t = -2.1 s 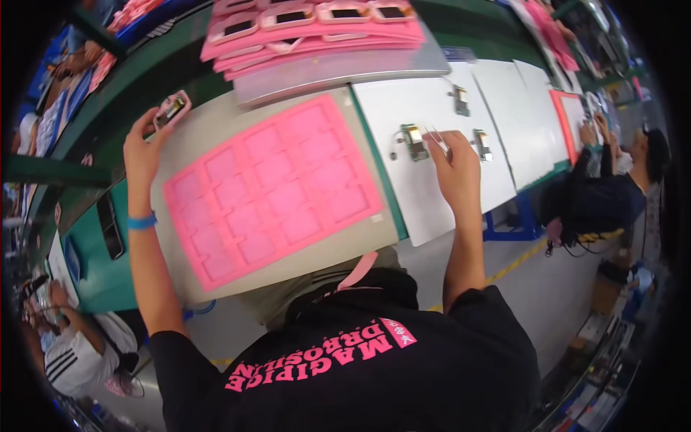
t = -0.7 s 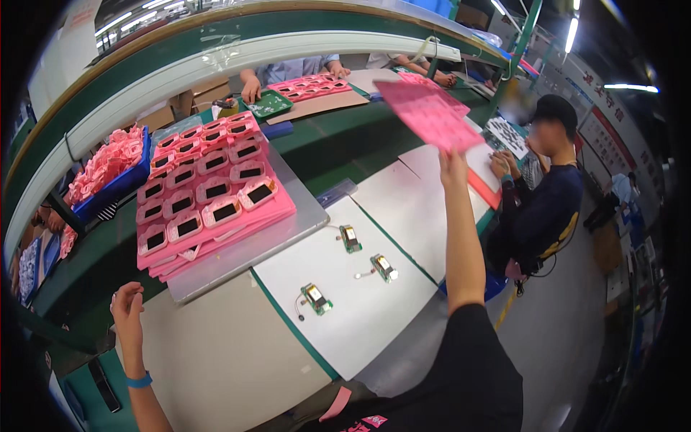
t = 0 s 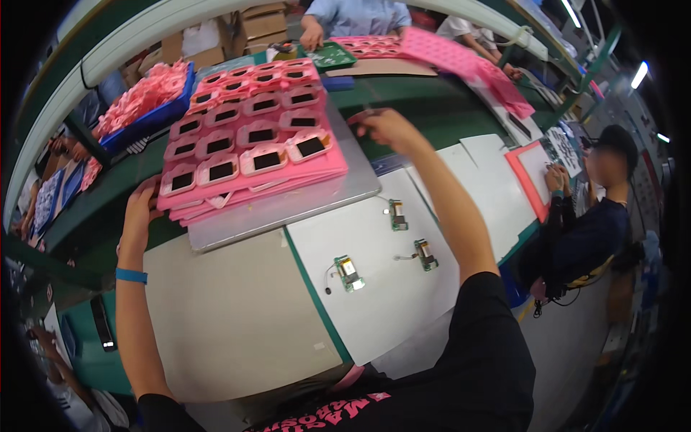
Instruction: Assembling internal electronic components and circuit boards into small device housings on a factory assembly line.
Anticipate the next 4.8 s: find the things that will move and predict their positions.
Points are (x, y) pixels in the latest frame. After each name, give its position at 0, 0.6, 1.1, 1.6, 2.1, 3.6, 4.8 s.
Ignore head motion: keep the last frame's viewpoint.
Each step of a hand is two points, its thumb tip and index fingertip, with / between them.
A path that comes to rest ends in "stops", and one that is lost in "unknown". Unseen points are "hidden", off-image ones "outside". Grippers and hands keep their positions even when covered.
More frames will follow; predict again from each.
pink foam tray of housings: (244, 140) (241, 148) (224, 323) stops
pink housing with screen: (309, 147) (310, 150) (287, 336) stops
pink housing with screen: (265, 161) (263, 172) (246, 360) stops
pink housing with screen: (219, 171) (218, 182) (208, 368) stops
pink housing with screen: (180, 179) (176, 188) (174, 371) (180, 370) stops
green circuit board with battery: (348, 273) (348, 273) (348, 273) (350, 260) (299, 393) (275, 333) (277, 355)
metal tweezers: hidden hidden (301, 279) (309, 338) (318, 390) (311, 357) (311, 358)
left hand: (149, 187)/(158, 182) (152, 164)/(162, 162) (141, 339)/(146, 329) (214, 412)/(215, 401) (302, 392)/(308, 375) (287, 339)/(275, 325) (286, 356)/(286, 348)
right hand: (361, 120)/(352, 123) (328, 120)/(328, 126) (297, 299)/(297, 298) (354, 271)/(364, 264) (307, 401)/(299, 393) (315, 359)/(307, 367) (321, 366)/(307, 365)

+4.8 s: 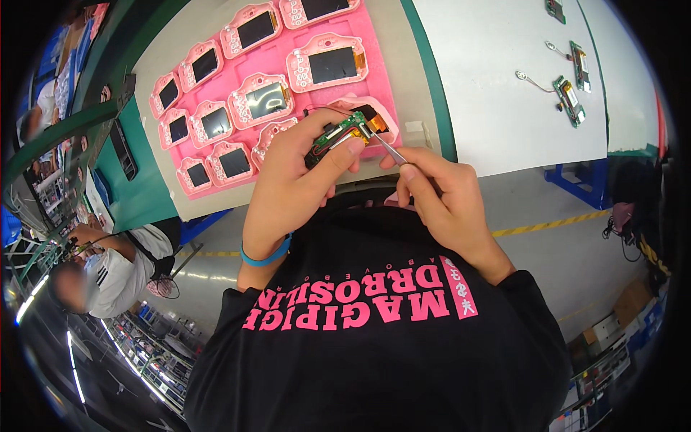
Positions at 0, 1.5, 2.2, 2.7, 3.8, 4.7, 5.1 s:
pink housing with screen: (365, 122) (376, 120) (149, 21) hidden (102, 107) stops
green circuit board with battery: (339, 137) (371, 126) (142, 26) hidden (102, 107) stops
green circuit board with battery: (569, 100) (569, 100) (558, 137) (320, 211) (272, 127) (266, 139) (263, 140)
metal tweezers: (393, 153) hidden hidden (365, 188) (341, 165) (321, 158) (332, 157)
left hand: (353, 142)/(356, 130) (371, 144)/(366, 84) (152, 28)/(136, 23) (331, 223)/(344, 192) (302, 123)/(291, 111) (295, 136)/(282, 118) (292, 135)/(281, 117)
right hand: (406, 171)/(384, 164) (399, 122)/(399, 99) (546, 134)/(554, 110) (346, 210)/(338, 190) (349, 169)/(333, 185) (332, 168)/(325, 188) unknown

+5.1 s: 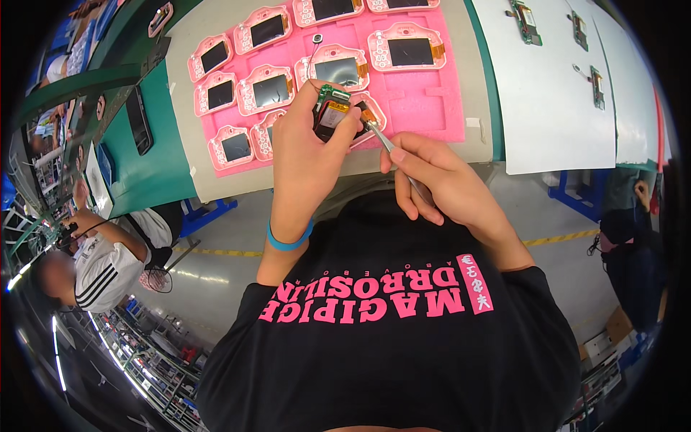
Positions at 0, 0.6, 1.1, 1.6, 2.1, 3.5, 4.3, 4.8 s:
pink housing with screen: (361, 118) (361, 118) (361, 118) (361, 118) (361, 118) (388, 117) (378, 124) (384, 123)
green circuit board with battery: (333, 111) (348, 106) (332, 106) (332, 108) (336, 138) (370, 143) (378, 127) (385, 126)
metal tweezers: (395, 141) (413, 142) (389, 145) (386, 142) (387, 147) (400, 156) (407, 141) (411, 137)
left hand: (357, 114)/(346, 95) (365, 108)/(350, 86) (358, 114)/(342, 85) (357, 113)/(341, 86) (351, 142)/(358, 132) (372, 96)/(394, 119) (355, 160)/(355, 104) (369, 154)/(363, 97)

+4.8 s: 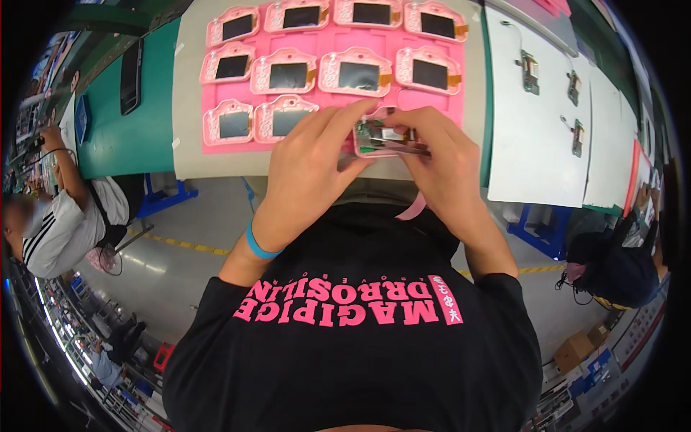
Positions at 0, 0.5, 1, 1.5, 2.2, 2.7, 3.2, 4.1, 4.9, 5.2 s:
pink housing with screen: (384, 132) (293, 29) (97, 60) stops
pink housing with screen: (285, 120) (285, 120) (285, 120) (285, 120) (321, 144) (327, 150) stops
green circuit board with battery: (383, 135) (292, 35) (97, 60) stops
green circuit board with battery: (530, 72) (530, 72) (527, 102) (279, 181) (296, 138) (307, 133) (302, 133) (303, 157) (318, 149) (325, 145)
metal tweezers: (406, 149) (544, 82) (544, 85) (362, 155) (397, 159) (354, 181) (345, 170) (345, 173) (361, 167) (365, 170)
left hand: (362, 159)/(373, 103) (262, 66)/(257, 9) (267, 26)/outside (299, 180)/(310, 176) (317, 148)/(317, 152) (327, 141)/(322, 126) (320, 142)/(318, 125) (316, 163)/(323, 156) (332, 151)/(342, 148) (343, 147)/(348, 146)
right hand: (409, 151)/(390, 121) (531, 76)/(540, 73) (532, 95)/(533, 76) (359, 176)/(348, 148) (399, 172)/(387, 163) (354, 185)/(339, 192) (349, 182)/(340, 195) (352, 194)/(353, 196) (366, 186)/(369, 180) (365, 191)/(370, 185)

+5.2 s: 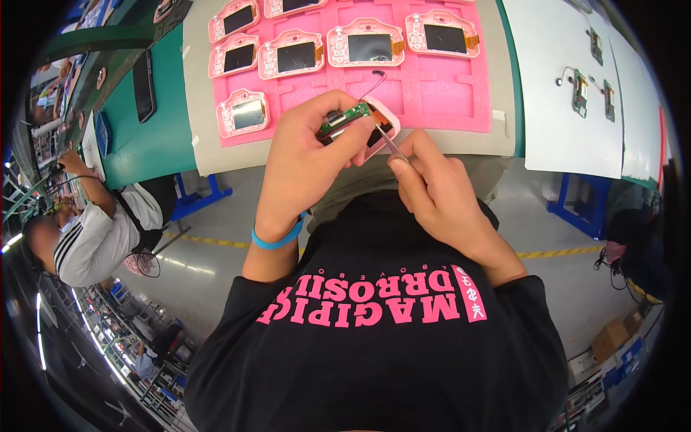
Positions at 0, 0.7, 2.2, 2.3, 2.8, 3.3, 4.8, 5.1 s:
pink housing with screen: (376, 124) (400, 101) outside outside (98, 91) stops
green circuit board with battery: (344, 122) (387, 124) outside outside hidden hidden (97, 101) (97, 101)
green circuit board with battery: (579, 93) (579, 93) (581, 101) (579, 95) (463, 135) (222, 159) (210, 136) (212, 137)
metal tweezers: (393, 147) (438, 154) (598, 97) (597, 87) (554, 112) (342, 124) (270, 137) (277, 136)
left hand: (366, 123)/(371, 121) (374, 86)/(405, 94) outside outside (364, 205)/(371, 149) (268, 146)/(271, 164) (237, 134)/(244, 116) (241, 133)/(251, 117)
right hand: (396, 170)/(400, 163) (415, 135)/(404, 118) (581, 86)/(591, 82) (577, 85)/(582, 77) (496, 136)/(506, 103) (338, 143)/(325, 137) (277, 148)/(269, 162) (286, 151)/(278, 156)

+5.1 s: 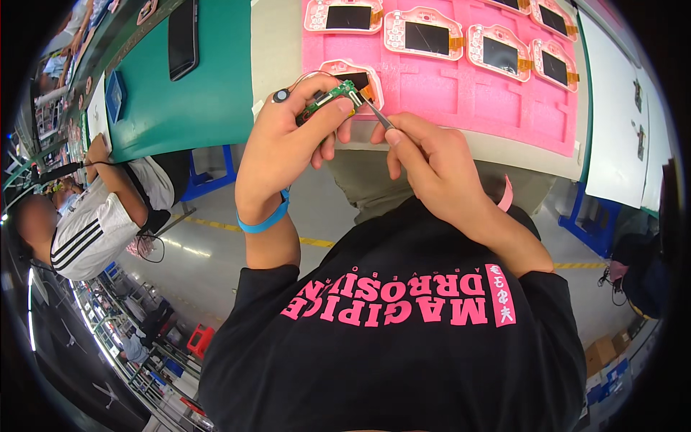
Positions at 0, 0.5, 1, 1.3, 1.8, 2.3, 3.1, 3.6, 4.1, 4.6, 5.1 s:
pink housing with screen: (351, 84) (351, 84) (351, 84) (351, 84) (351, 84) (381, 92) (382, 84) (383, 87) (296, 34) outside outside
green circuit board with battery: (330, 99) (333, 102) (335, 103) (332, 104) (335, 104) (365, 122) (379, 89) (379, 90) (296, 34) outside outside
green circuit board with battery: hidden hidden hidden (614, 112) (614, 112) (614, 112) (614, 112) (614, 112) (614, 112) (614, 112) (607, 136)
metal tweezers: (382, 119) (381, 123) (384, 120) (381, 124) (382, 123) (418, 135) (397, 112) (385, 118) (507, 157) (619, 147) (623, 124)
left hand: (343, 105)/(349, 89) (347, 106)/(355, 93) (347, 106)/(358, 103) (345, 106)/(357, 105) (352, 109)/(360, 110) (363, 81)/(390, 92) (363, 110)/(361, 47) (367, 118)/(350, 65) (288, 78)/(255, 23) outside (536, 103)/(549, 82)
right hand: (394, 137)/(378, 141) (394, 143)/(378, 149) (399, 138)/(382, 140) (398, 139)/(381, 143) (398, 144)/(383, 150) (432, 136)/(414, 117) (410, 102)/(390, 83) (408, 109)/(390, 92) (477, 141)/(486, 139) (611, 130)/(610, 123) (605, 130)/(606, 118)

